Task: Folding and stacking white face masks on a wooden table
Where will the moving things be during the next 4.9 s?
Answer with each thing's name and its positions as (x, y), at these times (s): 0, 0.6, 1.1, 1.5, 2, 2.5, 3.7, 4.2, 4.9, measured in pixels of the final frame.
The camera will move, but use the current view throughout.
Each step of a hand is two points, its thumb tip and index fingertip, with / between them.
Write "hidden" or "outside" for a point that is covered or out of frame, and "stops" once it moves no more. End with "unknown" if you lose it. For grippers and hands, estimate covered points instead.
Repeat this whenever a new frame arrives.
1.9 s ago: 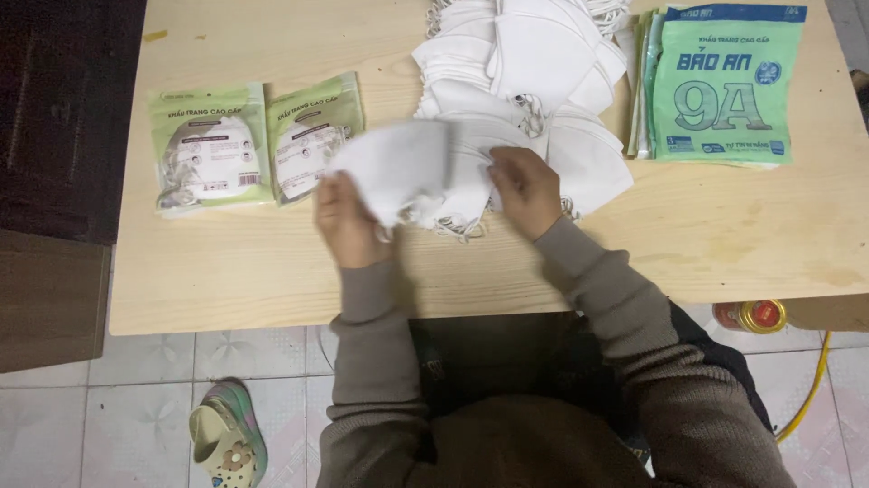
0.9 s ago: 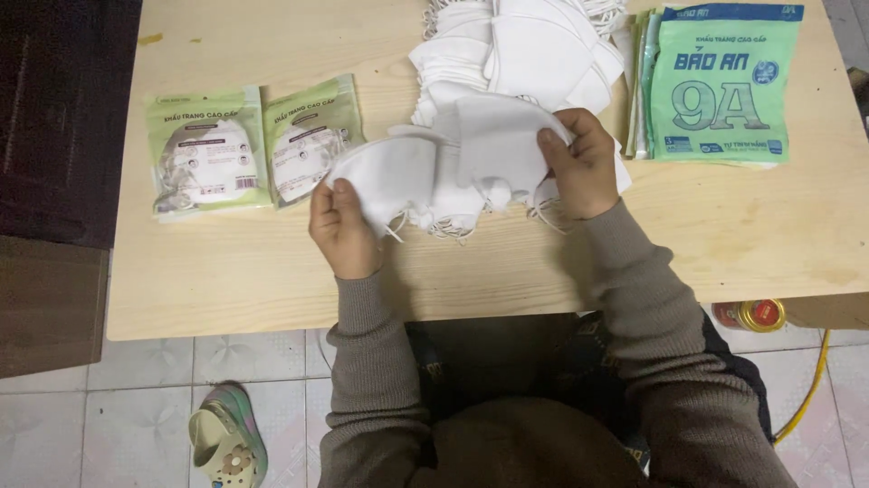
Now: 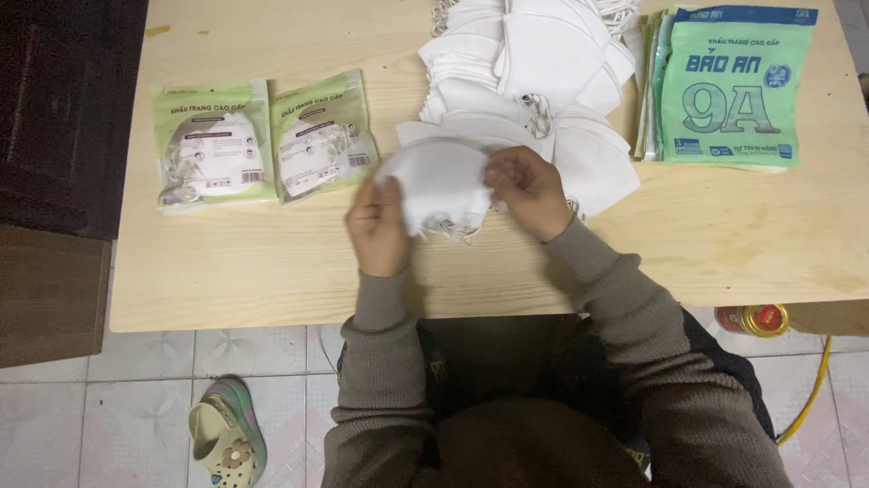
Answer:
stack of white face masks: (429, 187) (357, 167) (380, 176) (440, 199) (454, 198) (455, 198) (327, 171) (331, 169) (431, 198)
white face mask: hidden (453, 184) (484, 171) (459, 189) (461, 191) (463, 192) hidden hidden hidden
left hand: (388, 180)/(384, 157) (313, 184)/(304, 169) (346, 182)/(339, 161) (395, 179)/(399, 160) (404, 181)/(408, 165) (405, 178)/(412, 162) (291, 185)/(284, 173) (295, 184)/(286, 170) (392, 177)/(400, 164)
right hand: (488, 171)/(490, 164) (482, 176)/(490, 165) (531, 153)/(531, 144) (503, 175)/(505, 169) (501, 174)/(504, 166) (502, 176)/(502, 171) (478, 179)/(487, 166) (469, 192)/(476, 168) (493, 165)/(496, 161)

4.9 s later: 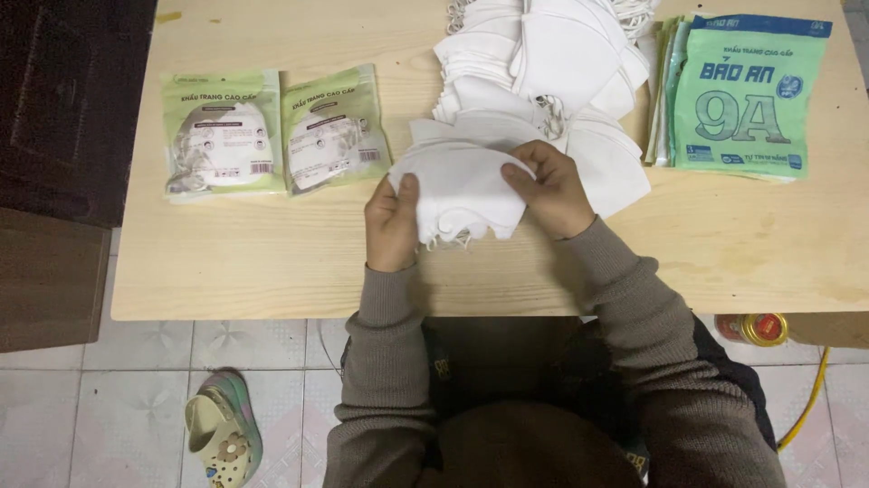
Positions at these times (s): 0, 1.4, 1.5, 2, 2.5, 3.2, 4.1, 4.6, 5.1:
stack of white face masks: (443, 197) (397, 167) (407, 176) (457, 204) (367, 163) (367, 165) (452, 194) (467, 197) (447, 190)
white face mask: hidden (510, 123) (496, 153) (468, 194) hidden hidden hidden hidden hidden
white face mask: hidden hidden hidden hidden (461, 179) (473, 163) (466, 186) (470, 189) hidden
left hand: (405, 173)/(413, 161) (359, 172)/(362, 156) (378, 171)/(384, 158) (421, 176)/(426, 167) (316, 171)/(318, 159) (316, 171)/(318, 160) (409, 173)/(416, 165) (413, 182)/(430, 182) (422, 187)/(419, 168)
right hand: (506, 165)/(509, 161) (550, 142)/(550, 135) (539, 163)/(537, 158) (511, 186)/(514, 192) (481, 191)/(497, 153) (513, 157)/(521, 149) (505, 167)/(513, 156) (498, 172)/(510, 166) (494, 178)/(497, 162)

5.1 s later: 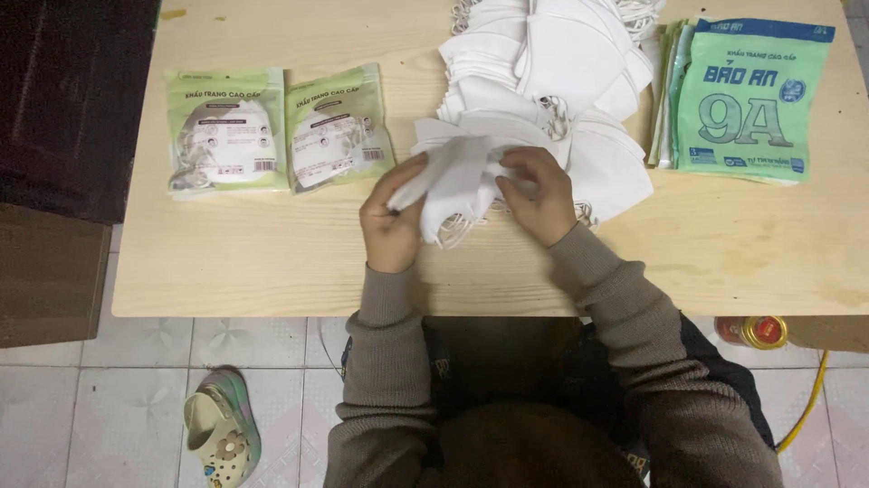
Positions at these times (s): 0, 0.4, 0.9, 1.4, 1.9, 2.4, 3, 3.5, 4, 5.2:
stack of white face masks: (452, 187) (352, 167) (406, 185) (473, 223) (488, 260) (510, 246) (506, 238) (517, 249) (506, 232) (486, 238)
white face mask: hidden (461, 179) (516, 157) (482, 217) hidden hidden hidden hidden hidden hidden
left hand: (427, 184)/(425, 165) (329, 178)/(303, 161) (378, 185)/(360, 165) (454, 198)/(443, 180) (469, 215)/(457, 193) (458, 219)/(484, 194) (451, 213)/(472, 189) (464, 212)/(504, 212) (498, 225)/(498, 197) (454, 174)/(472, 194)
right hand: (498, 177)/(502, 160) (493, 182)/(501, 156) (556, 144)/(566, 138) (504, 198)/(508, 181) (526, 254)/(511, 226) (511, 264)/(520, 221) (507, 259)/(519, 221) (525, 253)/(528, 221) (539, 227)/(556, 178) (514, 256)/(509, 224)

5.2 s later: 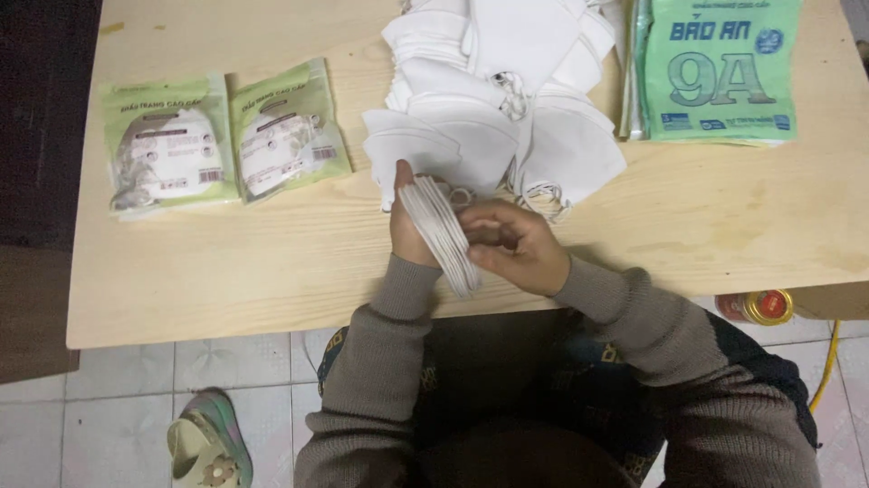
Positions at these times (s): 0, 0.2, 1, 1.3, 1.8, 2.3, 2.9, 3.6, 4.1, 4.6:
stack of white face masks: (440, 233) (438, 234) (447, 232) (448, 230) (452, 230) (453, 229) (463, 233) stops
left hand: (397, 167)/(421, 187) (396, 170)/(421, 186) (406, 175)/(431, 179) (408, 175)/(434, 175) (412, 171)/(442, 167) (409, 177)/(431, 177) (416, 167)/(426, 164) stops
right hand: (467, 250)/(459, 215) (472, 242)/(462, 212) (464, 246)/(453, 222) (475, 233)/(469, 202) (467, 247)/(463, 216) (469, 249)/(468, 206) (477, 236)/(471, 207) (482, 224)/(467, 204) (490, 219)/(470, 193) (474, 233)/(469, 197)

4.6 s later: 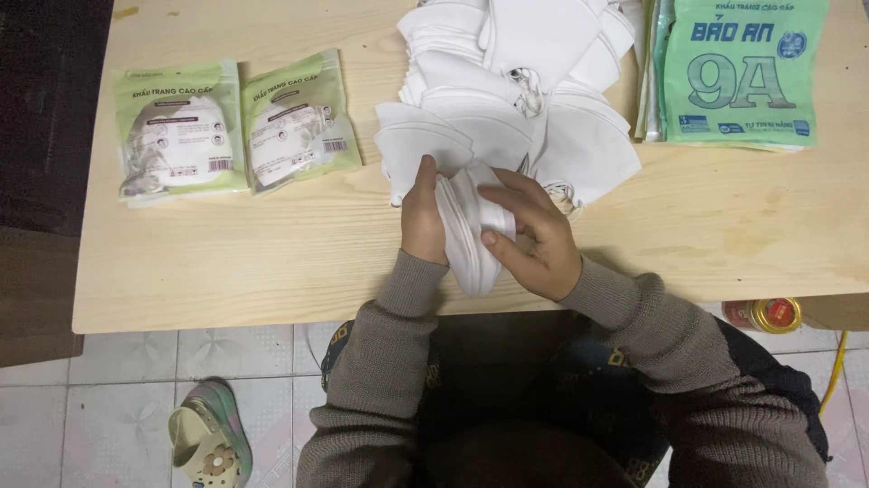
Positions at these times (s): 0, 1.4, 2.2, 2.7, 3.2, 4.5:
stack of white face masks: (472, 229) (474, 227) (468, 215) (483, 224) (484, 216) (346, 139)
left hand: (426, 159)/(435, 163) (428, 157)/(437, 160) (473, 238)/(458, 201) (488, 247)/(469, 213) (478, 241)/(471, 213) (383, 174)/(367, 149)
right hand: (485, 231)/(481, 194) (486, 233)/(483, 190) (511, 224)/(518, 192) (481, 243)/(500, 176) (501, 234)/(501, 196) (767, 139)/(743, 122)

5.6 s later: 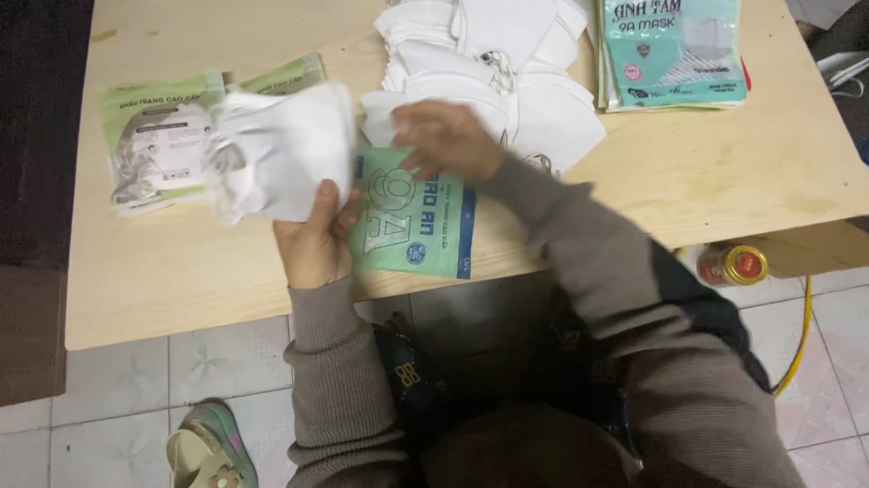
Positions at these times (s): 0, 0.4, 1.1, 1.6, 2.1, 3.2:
stack of white face masks: (282, 153) (512, 201) (554, 183) (492, 205) (477, 222) (474, 237)
green Bao An 9A mask bag: (410, 214) (410, 214) (401, 212) (407, 219) (401, 218) (430, 223)
left hand: (329, 176)/(316, 171) (510, 232)/(508, 219) (454, 230)/(442, 194) (451, 224)/(449, 227) (440, 222)/(439, 232) (476, 230)/(469, 219)
right hand: (402, 135)/(391, 111) (526, 218)/(504, 188) (558, 185)/(551, 168) (492, 205)/(484, 183) (481, 225)/(474, 202) (469, 226)/(450, 216)

